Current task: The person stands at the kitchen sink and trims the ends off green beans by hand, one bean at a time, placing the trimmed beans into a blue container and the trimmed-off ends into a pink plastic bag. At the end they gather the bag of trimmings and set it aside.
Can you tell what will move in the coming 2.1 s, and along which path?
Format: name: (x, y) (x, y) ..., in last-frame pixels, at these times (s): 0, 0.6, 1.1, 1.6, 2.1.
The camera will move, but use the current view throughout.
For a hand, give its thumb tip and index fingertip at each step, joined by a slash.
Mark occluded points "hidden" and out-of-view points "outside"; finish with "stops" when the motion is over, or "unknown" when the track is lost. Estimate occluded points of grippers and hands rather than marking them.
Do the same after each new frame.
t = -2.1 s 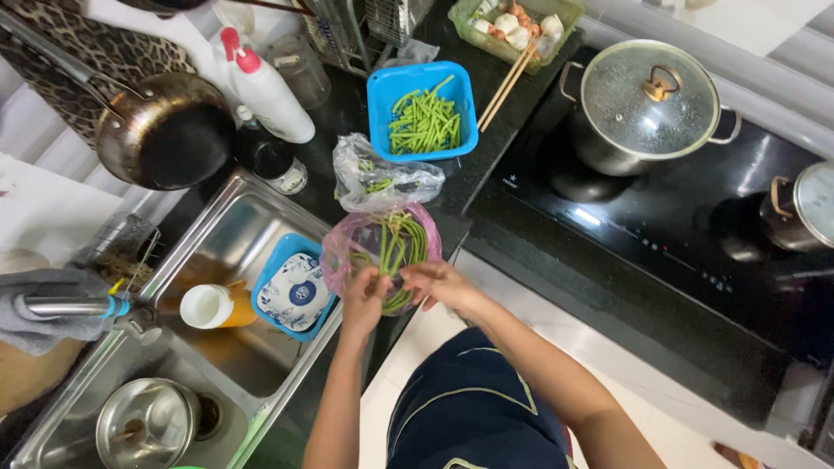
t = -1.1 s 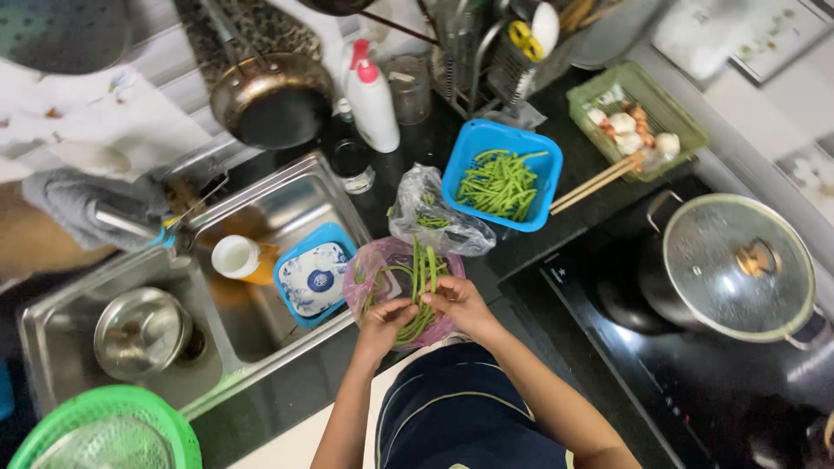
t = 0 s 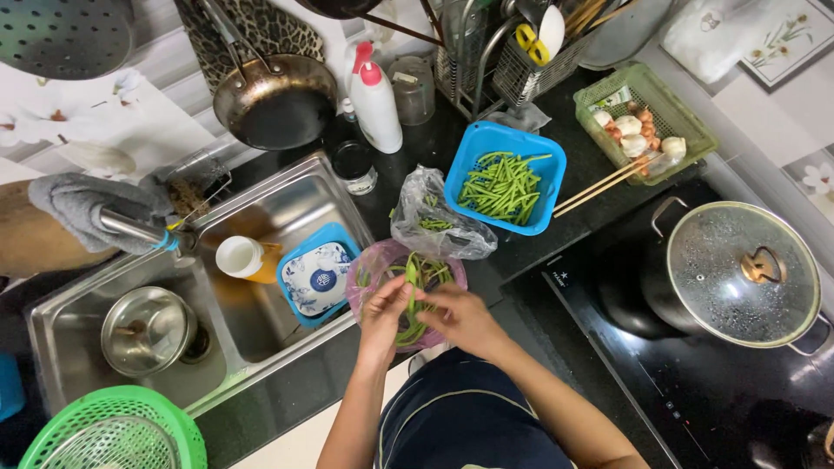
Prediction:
first bunch of long green beans: (412, 294) (422, 308) (403, 322) (397, 307) (412, 315)
left hand: (410, 290)/(415, 280) (415, 299)/(412, 294) (390, 317)/(393, 310) (397, 309)/(404, 306) (406, 298)/(412, 303)
right hand: (422, 316)/(423, 302) (424, 288)/(420, 278) (411, 306)/(410, 305) (448, 246)/(441, 251) (425, 296)/(431, 298)

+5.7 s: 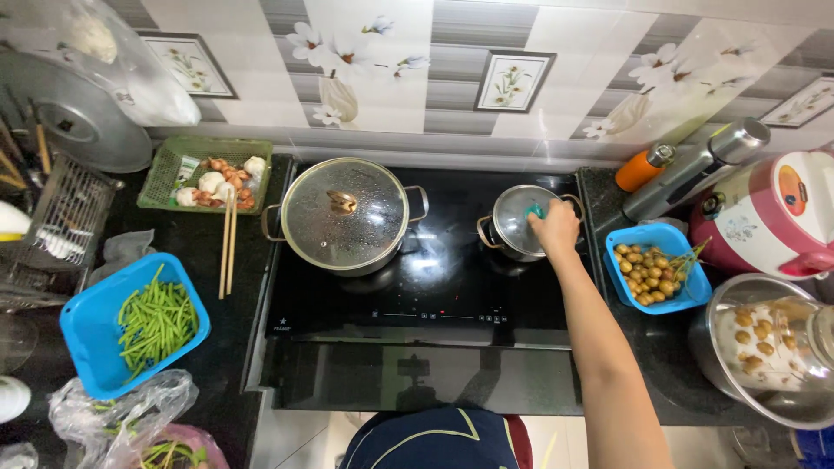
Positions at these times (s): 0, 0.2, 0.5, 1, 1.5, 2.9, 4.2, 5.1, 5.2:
first bunch of long green beans: hidden (189, 453) (216, 448) outside outside outside outside outside outside
small glass pot lid with teal knob: (529, 218) (544, 233) (544, 233) (544, 233) hidden hidden hidden hidden hidden
right hand: (528, 217)/(545, 207) (459, 240)/(462, 225) (278, 397)/(276, 387) (207, 464)/(209, 466) outside outside (122, 370)/(129, 356) outside outside

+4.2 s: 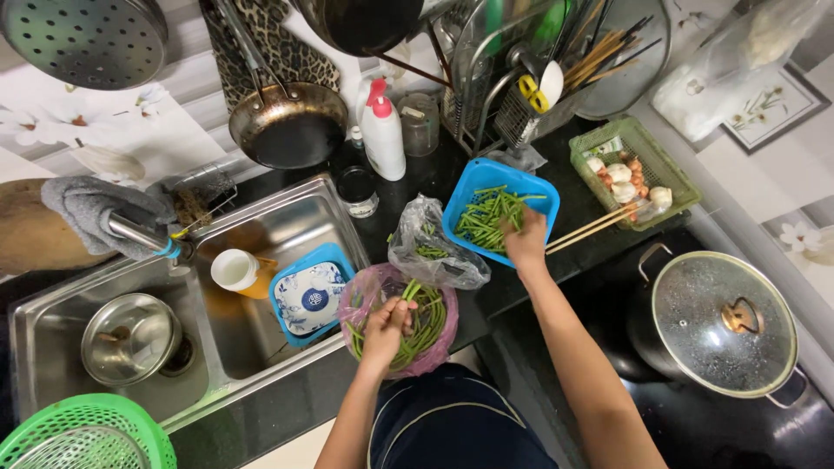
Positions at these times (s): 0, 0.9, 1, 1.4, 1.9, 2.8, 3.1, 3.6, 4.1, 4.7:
first bunch of long green beans: (407, 297) (423, 301) (424, 300) (407, 294) (422, 297) (425, 289) (430, 285) (437, 289) (423, 292) (431, 297)
left hand: (405, 304)/(416, 310) (415, 300)/(420, 298) (417, 299)/(422, 296) (408, 295)/(415, 297) (424, 300)/(414, 272) (421, 289)/(427, 287) (423, 284)/(433, 286) (430, 299)/(437, 300) (419, 299)/(430, 299) (423, 306)/(429, 310)
right hand: (504, 219)/(506, 213) (440, 301)/(428, 281) (439, 300)/(433, 287) (502, 226)/(497, 224) (437, 275)/(432, 279) (440, 280)/(433, 282) (441, 270)/(433, 274) (463, 267)/(458, 264) (466, 252)/(468, 238) (436, 283)/(436, 286)

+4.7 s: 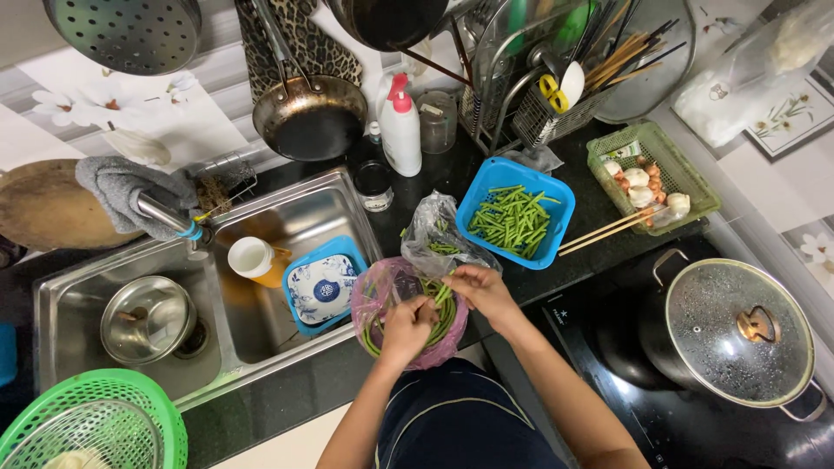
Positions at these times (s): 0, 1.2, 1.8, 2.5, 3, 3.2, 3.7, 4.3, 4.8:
left hand: (433, 305)/(438, 308) (424, 299)/(431, 298) (428, 242)/(412, 229) (432, 302)/(440, 292) (434, 301)/(439, 302) (438, 308)/(443, 311) (432, 301)/(439, 309) (436, 306)/(446, 310) (427, 303)/(436, 305)
right hand: (447, 282)/(446, 285) (454, 273)/(450, 279) (458, 287)/(453, 293) (460, 304)/(454, 281) (484, 271)/(477, 275) (509, 260)/(507, 254) (454, 296)/(451, 281) (492, 266)/(487, 266) (458, 294)/(455, 273)

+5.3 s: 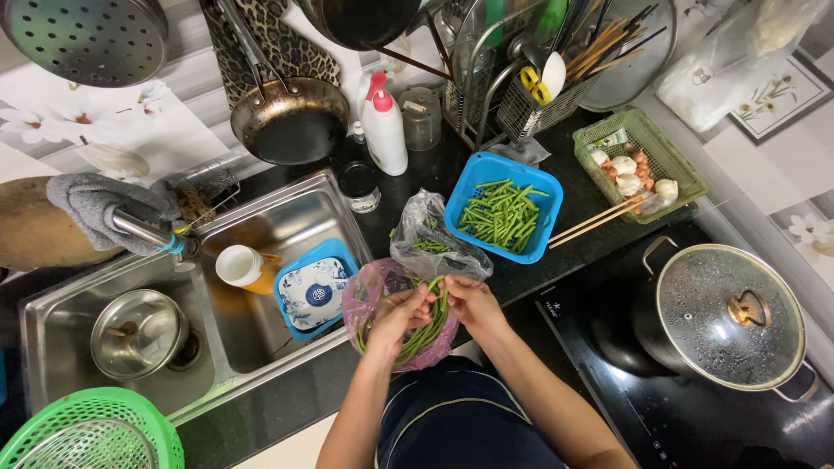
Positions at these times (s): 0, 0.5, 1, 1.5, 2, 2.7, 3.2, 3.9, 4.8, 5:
second bunch of long green beans: (433, 288) (433, 286) (448, 287) (449, 276) hidden hidden hidden hidden hidden hidden
third bunch of long green beans: hidden hidden hidden hidden (432, 316) (438, 313) (430, 309) (451, 300) (445, 324) (444, 325)
left hand: (422, 288)/(432, 300) (424, 290)/(433, 300) (442, 292)/(450, 300) (422, 272)/(430, 277) (445, 234)/(416, 217) (427, 336)/(420, 325) (412, 318)/(413, 314) (447, 315)/(449, 302) (447, 305)/(453, 302) (450, 307)/(457, 304)
right hand: (447, 279)/(441, 285) (472, 259)/(468, 255) (455, 273)/(449, 273) (465, 279)/(466, 275) (518, 229)/(530, 203) (466, 309)/(463, 289) (461, 314)/(457, 301) (441, 330)/(435, 325) (468, 294)/(464, 275) (468, 293)/(459, 283)

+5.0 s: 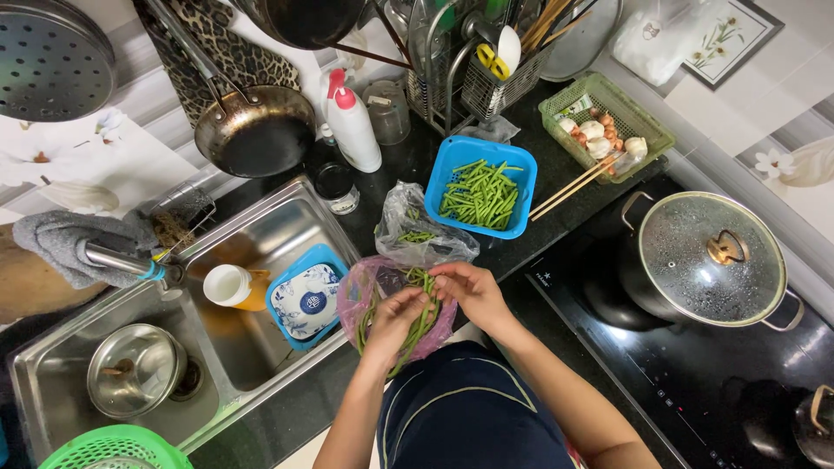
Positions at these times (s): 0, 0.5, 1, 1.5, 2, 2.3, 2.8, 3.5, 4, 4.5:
third bunch of long green beans: (420, 315) (423, 303) (384, 289) (384, 292) (378, 303) (389, 314) (402, 281) (407, 288) stops
left hand: (424, 298)/(431, 294) (422, 304)/(418, 298) (384, 294)/(392, 292) (385, 301)/(391, 298) (377, 302)/(386, 298) (384, 298)/(395, 294) (397, 301)/(403, 295) (398, 284)/(399, 274) (396, 285)/(396, 275) (388, 292)/(390, 280)
right hand: (438, 281)/(429, 273) (445, 296)/(439, 288) (409, 280)/(404, 282) (401, 294)/(404, 303) (408, 240)/(408, 232) (386, 287)/(380, 285) (415, 260)/(413, 245) (415, 277)/(408, 279) (412, 275)/(407, 277) (412, 288)/(409, 289)

